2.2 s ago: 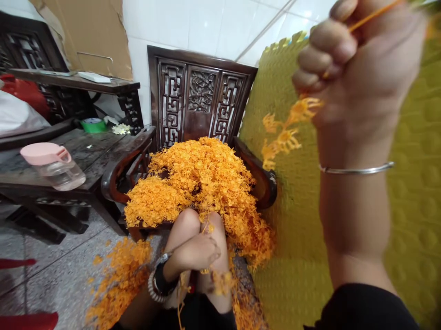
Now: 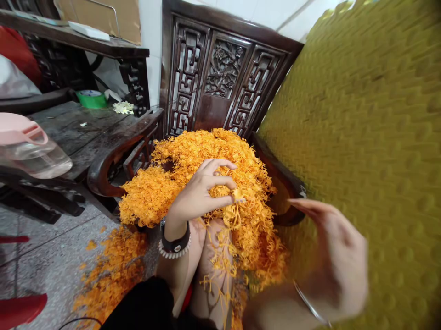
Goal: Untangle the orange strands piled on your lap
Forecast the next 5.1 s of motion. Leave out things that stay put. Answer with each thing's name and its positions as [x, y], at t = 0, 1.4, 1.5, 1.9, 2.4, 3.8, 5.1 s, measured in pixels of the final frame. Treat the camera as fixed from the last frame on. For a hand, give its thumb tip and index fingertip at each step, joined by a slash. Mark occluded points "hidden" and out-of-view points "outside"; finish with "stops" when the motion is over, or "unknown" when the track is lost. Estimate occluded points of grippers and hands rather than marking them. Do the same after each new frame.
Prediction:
orange branched plastic strand: [229, 229] [248, 190] [252, 187] [255, 184] [268, 194] [252, 183] [243, 187]
left hand: [233, 196]/[233, 196] [241, 176]/[229, 196] [236, 170]/[227, 192] [228, 162]/[225, 184] [229, 162]/[227, 189] [249, 171]/[242, 177] [229, 165]/[227, 178]

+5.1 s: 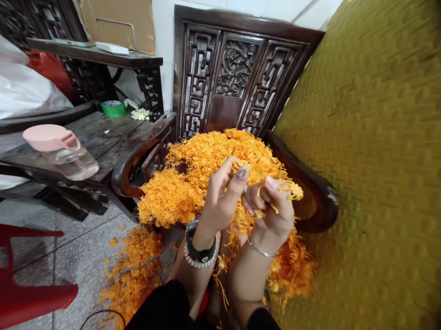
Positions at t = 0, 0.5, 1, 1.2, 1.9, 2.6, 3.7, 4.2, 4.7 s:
orange branched plastic strand: [263, 188] [270, 187] [305, 240] [273, 211] [261, 192] [284, 231] [240, 202] [309, 250] [405, 317]
handful of orange plastic florets: hidden hidden [234, 166] [237, 166] [241, 167] [231, 164] [236, 180] [175, 157] [157, 185]
left hand: [248, 165]/[245, 179] [251, 167]/[247, 185] [226, 155]/[230, 174] [243, 163]/[246, 180] [256, 171]/[247, 180] [224, 154]/[237, 172] [245, 170]/[243, 183] [162, 152]/[172, 160] [162, 190]/[154, 182]
right hand: [269, 178]/[273, 206] [291, 178]/[277, 201] [354, 232]/[317, 237] [283, 196]/[290, 221] [266, 177]/[276, 205] [335, 218]/[298, 222] [244, 194]/[257, 216] unknown

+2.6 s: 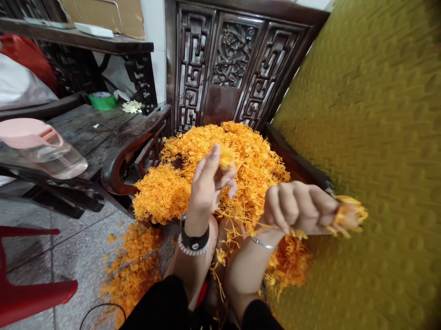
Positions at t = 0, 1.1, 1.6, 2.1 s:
orange branched plastic strand: [283, 229] [236, 200] [308, 249] [405, 314]
handful of orange plastic florets: [226, 159] [232, 177] [164, 153] [152, 181]
left hand: [218, 149]/[233, 167] [242, 166]/[239, 180] [148, 148]/[161, 156] [157, 186]/[149, 178]
right hand: [338, 217]/[297, 219] [240, 192]/[254, 214] unknown

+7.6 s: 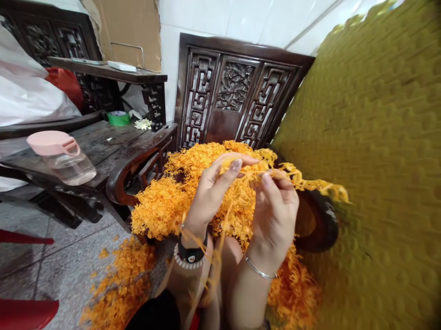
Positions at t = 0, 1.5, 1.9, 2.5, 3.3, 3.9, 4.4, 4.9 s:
orange branched plastic strand: [252, 176] [261, 210] [258, 207] [246, 199] [269, 206] [239, 223] [249, 221] [282, 238]
left hand: [240, 160]/[258, 159] [210, 157]/[225, 177] [256, 213]/[245, 191] [242, 187]/[240, 186] [256, 186]/[252, 202] [230, 171]/[235, 173] [238, 173]/[235, 197] [216, 151]/[217, 172]
right hand: [264, 175]/[272, 173] [238, 190]/[247, 206] [225, 209]/[239, 216] [246, 179]/[243, 197] [292, 179]/[285, 201] [235, 186]/[243, 210] [253, 201]/[258, 230] [292, 217]/[284, 240]

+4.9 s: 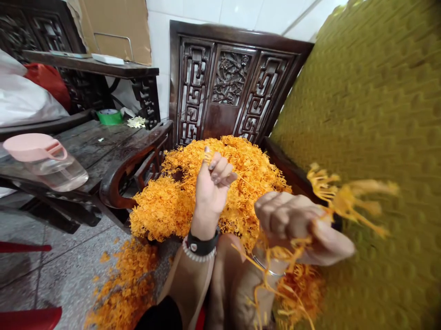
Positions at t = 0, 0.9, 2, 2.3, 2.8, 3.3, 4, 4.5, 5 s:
orange branched plastic strand: [293, 243] [252, 220] [265, 225] [255, 210] [247, 216] [265, 243] [269, 220] [257, 202] [252, 211]
left hand: [215, 149]/[218, 171] [217, 147]/[236, 170] [229, 154]/[238, 193] [243, 155]/[256, 171] [271, 187]/[249, 203] [234, 150]/[236, 179] [290, 191]/[270, 200] [264, 166]/[251, 187] [253, 165]/[237, 186]
right hand: [306, 221]/[294, 243] [262, 200]/[243, 180] [321, 179]/[305, 208] [267, 187]/[264, 207] [249, 206]/[258, 219] [319, 172]/[295, 193] [326, 179]/[339, 188] [279, 175]/[265, 175] [257, 176]/[258, 193]

